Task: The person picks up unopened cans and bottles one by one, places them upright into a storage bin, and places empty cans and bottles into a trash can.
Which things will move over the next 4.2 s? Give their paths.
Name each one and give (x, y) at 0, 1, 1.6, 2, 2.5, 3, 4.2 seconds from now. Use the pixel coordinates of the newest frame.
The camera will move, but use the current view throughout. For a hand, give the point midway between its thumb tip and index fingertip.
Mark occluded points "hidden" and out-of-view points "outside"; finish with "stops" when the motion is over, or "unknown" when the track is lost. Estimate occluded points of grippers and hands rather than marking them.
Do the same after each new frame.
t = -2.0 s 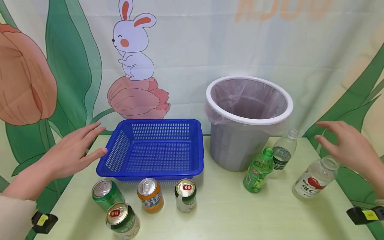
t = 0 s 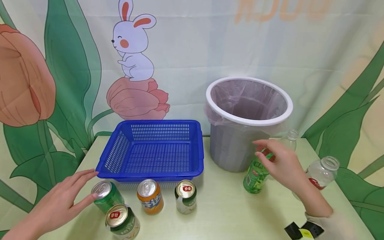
left hand: (106, 177) (104, 182) (109, 184) (113, 184) (115, 185) (118, 185) (120, 187)
right hand: (244, 146) (223, 151) (216, 152) (211, 151) (204, 151) (199, 149) (196, 148)

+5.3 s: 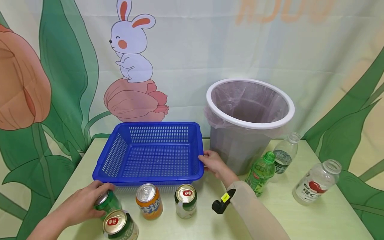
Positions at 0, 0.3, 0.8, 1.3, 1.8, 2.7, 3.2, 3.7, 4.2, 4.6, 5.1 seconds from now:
green soda can with silver top: (106, 202) (105, 203) (103, 204) (99, 204) (94, 203) (90, 189) (94, 178) (101, 167) (108, 160) (113, 157) (117, 155)
left hand: (116, 194) (116, 195) (113, 196) (109, 195) (105, 194) (101, 181) (104, 170) (110, 161) (116, 155) (120, 152) (124, 150)

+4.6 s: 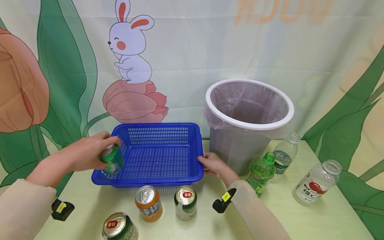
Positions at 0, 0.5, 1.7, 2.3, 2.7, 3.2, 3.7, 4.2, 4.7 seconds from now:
green soda can with silver top: (112, 159) (116, 157) (124, 159) (125, 158) (125, 160) (127, 160) (127, 159) (129, 155) (130, 151)
left hand: (119, 154) (124, 152) (131, 153) (133, 151) (133, 152) (135, 152) (134, 151) (135, 146) (135, 142)

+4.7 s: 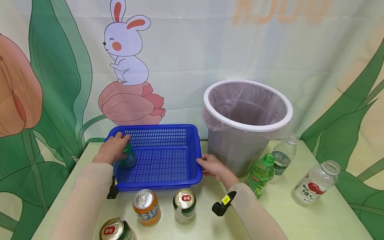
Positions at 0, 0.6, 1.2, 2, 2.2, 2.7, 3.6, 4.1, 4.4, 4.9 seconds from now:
green soda can with silver top: (127, 154) (127, 149) (128, 147) stops
left hand: (132, 144) (133, 139) (134, 138) (134, 136) (135, 136) (135, 136) (134, 130) (142, 128) (148, 130) (150, 134)

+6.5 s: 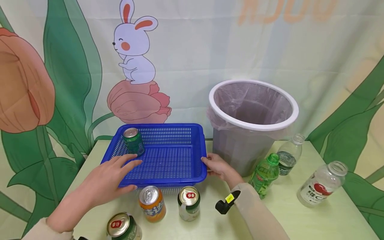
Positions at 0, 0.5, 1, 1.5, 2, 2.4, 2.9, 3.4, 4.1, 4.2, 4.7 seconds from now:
left hand: (141, 168) (138, 183) (140, 200) (140, 215) (140, 218) stops

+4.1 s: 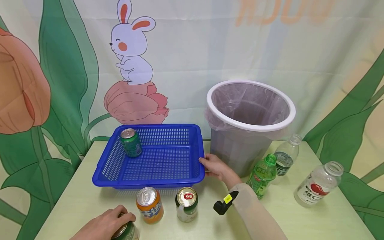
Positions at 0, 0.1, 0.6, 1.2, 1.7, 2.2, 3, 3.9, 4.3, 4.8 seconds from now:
green and white beer can with gold top: (124, 230) (124, 230) (123, 229) (120, 226) (115, 221) (115, 214) (112, 199) (110, 180) (111, 173) (112, 167)
left hand: (136, 222) (136, 222) (135, 220) (132, 217) (125, 213) (123, 208) (120, 193) (118, 174) (119, 168) (120, 161)

